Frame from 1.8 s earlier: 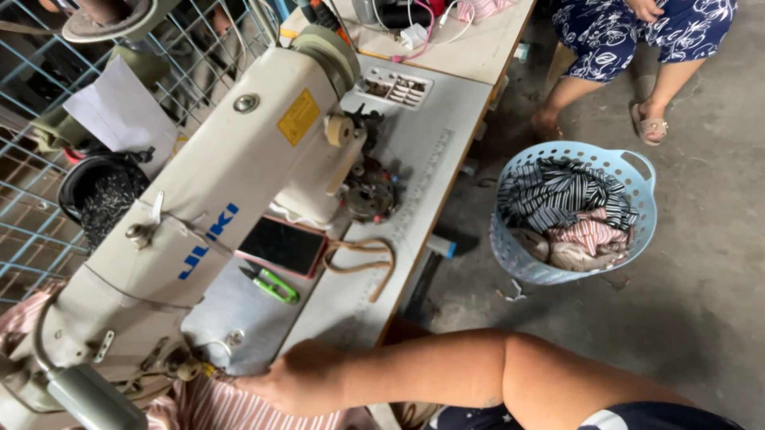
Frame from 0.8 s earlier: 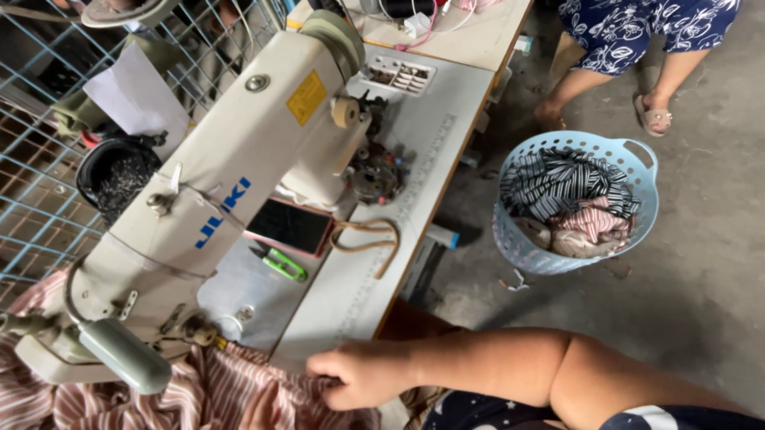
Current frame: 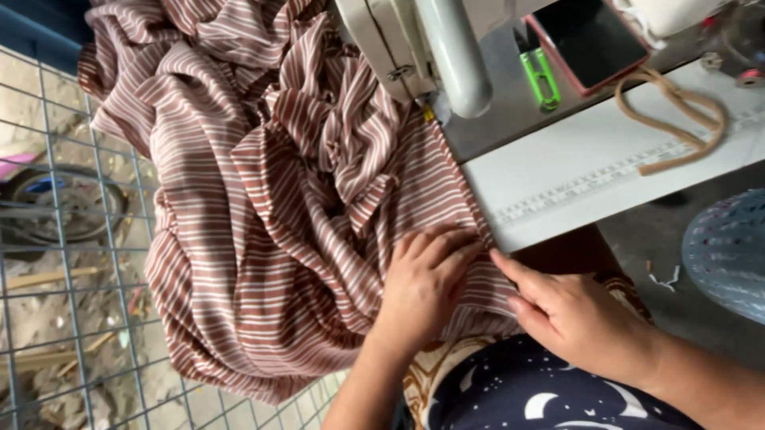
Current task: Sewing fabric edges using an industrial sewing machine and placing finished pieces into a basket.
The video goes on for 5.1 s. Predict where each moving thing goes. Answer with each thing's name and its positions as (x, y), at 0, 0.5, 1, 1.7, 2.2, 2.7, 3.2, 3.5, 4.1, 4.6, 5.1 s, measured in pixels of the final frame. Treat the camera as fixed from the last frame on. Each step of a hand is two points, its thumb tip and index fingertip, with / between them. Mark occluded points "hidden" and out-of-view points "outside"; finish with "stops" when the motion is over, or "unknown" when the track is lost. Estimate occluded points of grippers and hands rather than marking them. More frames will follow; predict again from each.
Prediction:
red and white striped garment: (377, 191) (372, 180) (365, 164) (363, 185) (388, 196) (398, 239) (380, 197) (381, 198) (377, 198) (374, 192) (368, 195)
left hand: (472, 267)/(482, 242) (466, 269)/(482, 224) (440, 199)/(454, 154) (450, 221)/(436, 197) (489, 326)/(478, 317) unknown
right hand: (513, 304)/(493, 253) (521, 291)/(491, 254) (487, 205)/(459, 185) (492, 237)/(497, 236) (523, 184)/(518, 175) (477, 261)/(459, 221) (508, 308)/(493, 268) (512, 315)/(497, 260) (519, 313)/(493, 275) (516, 300)/(489, 265) (502, 235)/(475, 207)

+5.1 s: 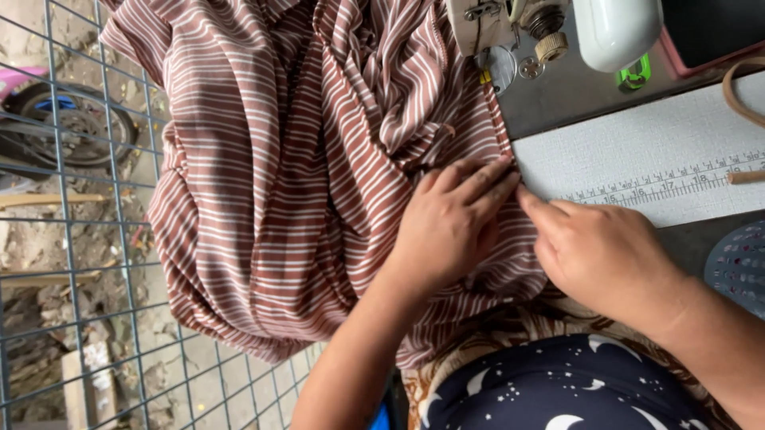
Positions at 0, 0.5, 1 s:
red and white striped garment: (400, 161) (396, 155) (405, 146)
left hand: (500, 216)/(518, 172) (482, 175)/(500, 125) (430, 147)/(411, 110)
right hand: (546, 228)/(519, 192) (526, 183)/(505, 145) (509, 187)/(521, 103)

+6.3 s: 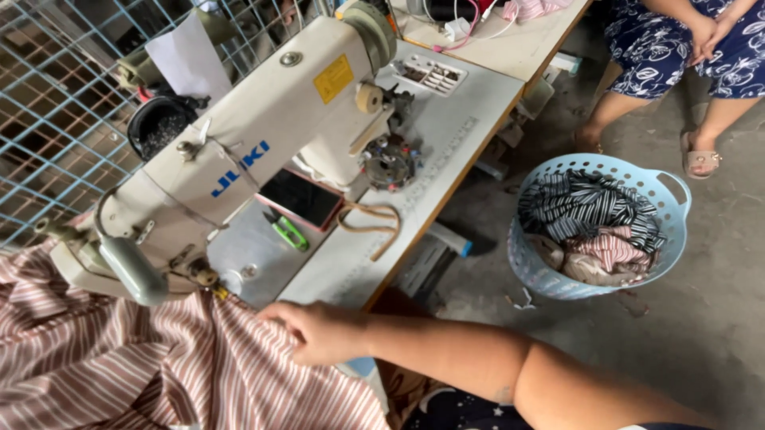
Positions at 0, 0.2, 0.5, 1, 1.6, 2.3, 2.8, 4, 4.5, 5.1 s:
red and white striped garment: (221, 364) (205, 367) (185, 379) (168, 389) (173, 385) (168, 377) (177, 400) (166, 409) (161, 392) (156, 387)
right hand: (295, 353)/(262, 321) (319, 401)/(287, 327) (354, 405)/(330, 363) (356, 413)/(317, 380) (368, 402)/(325, 378) (287, 344)/(264, 330) (275, 334)/(251, 308) (345, 402)/(304, 365) (348, 393)/(310, 372) (323, 367)/(291, 353)

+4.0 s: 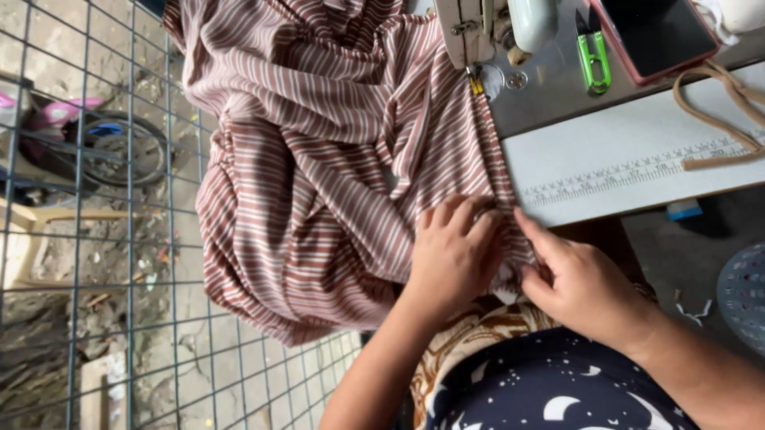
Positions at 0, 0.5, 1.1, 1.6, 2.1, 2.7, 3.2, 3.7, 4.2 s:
red and white striped garment: (388, 155) (385, 137) (382, 130) (375, 135) (387, 159) (391, 188) (398, 158) (390, 131) (388, 133)
left hand: (504, 244)/(498, 215) (496, 239)/(507, 190) (483, 203)/(496, 159) (455, 150)/(454, 123) (463, 294)/(444, 279) (532, 379)/(502, 385) (578, 371)/(555, 363) (486, 214)/(482, 177) (509, 244)/(518, 205)
right hand: (529, 270)/(516, 209) (538, 265)/(514, 219) (527, 223)/(503, 187) (499, 160)/(481, 130) (503, 152)/(486, 128) (501, 199)/(486, 146) (552, 278)/(535, 265) (547, 284)/(527, 271) (538, 267)/(516, 252)

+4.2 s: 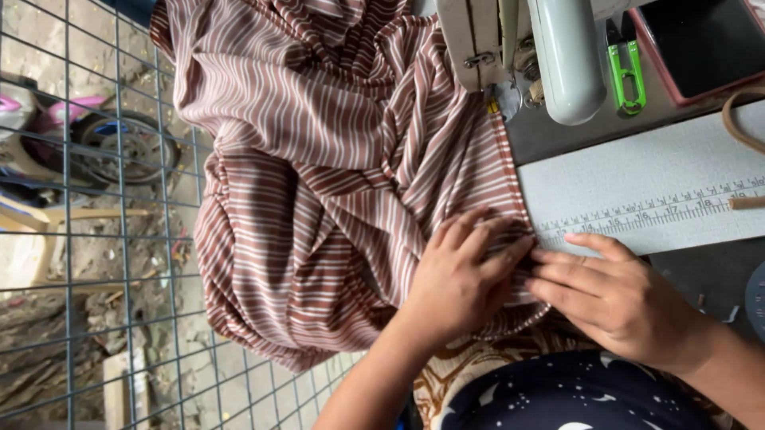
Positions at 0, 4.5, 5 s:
red and white striped garment: (388, 155) (344, 122) (342, 123)
left hand: (520, 278)/(531, 236) (471, 139)/(445, 93) (469, 150)/(440, 103)

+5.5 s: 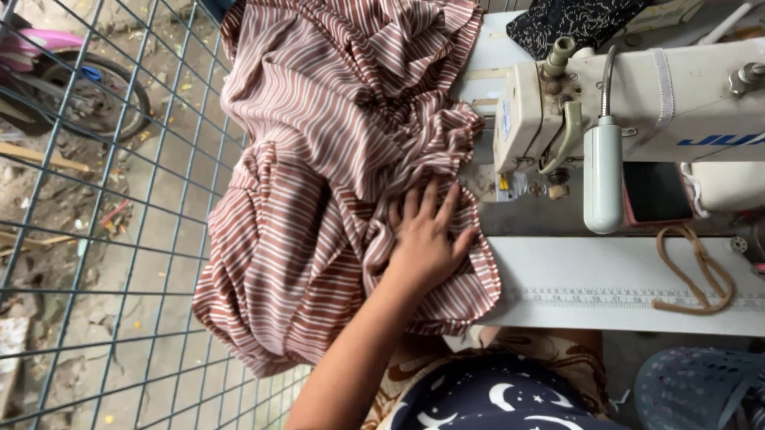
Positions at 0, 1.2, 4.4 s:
red and white striped garment: (377, 161) (377, 188) outside
green thread snips: hidden (511, 233) (696, 250)
left hand: (471, 234)/(454, 187) (452, 283)/(406, 209) outside

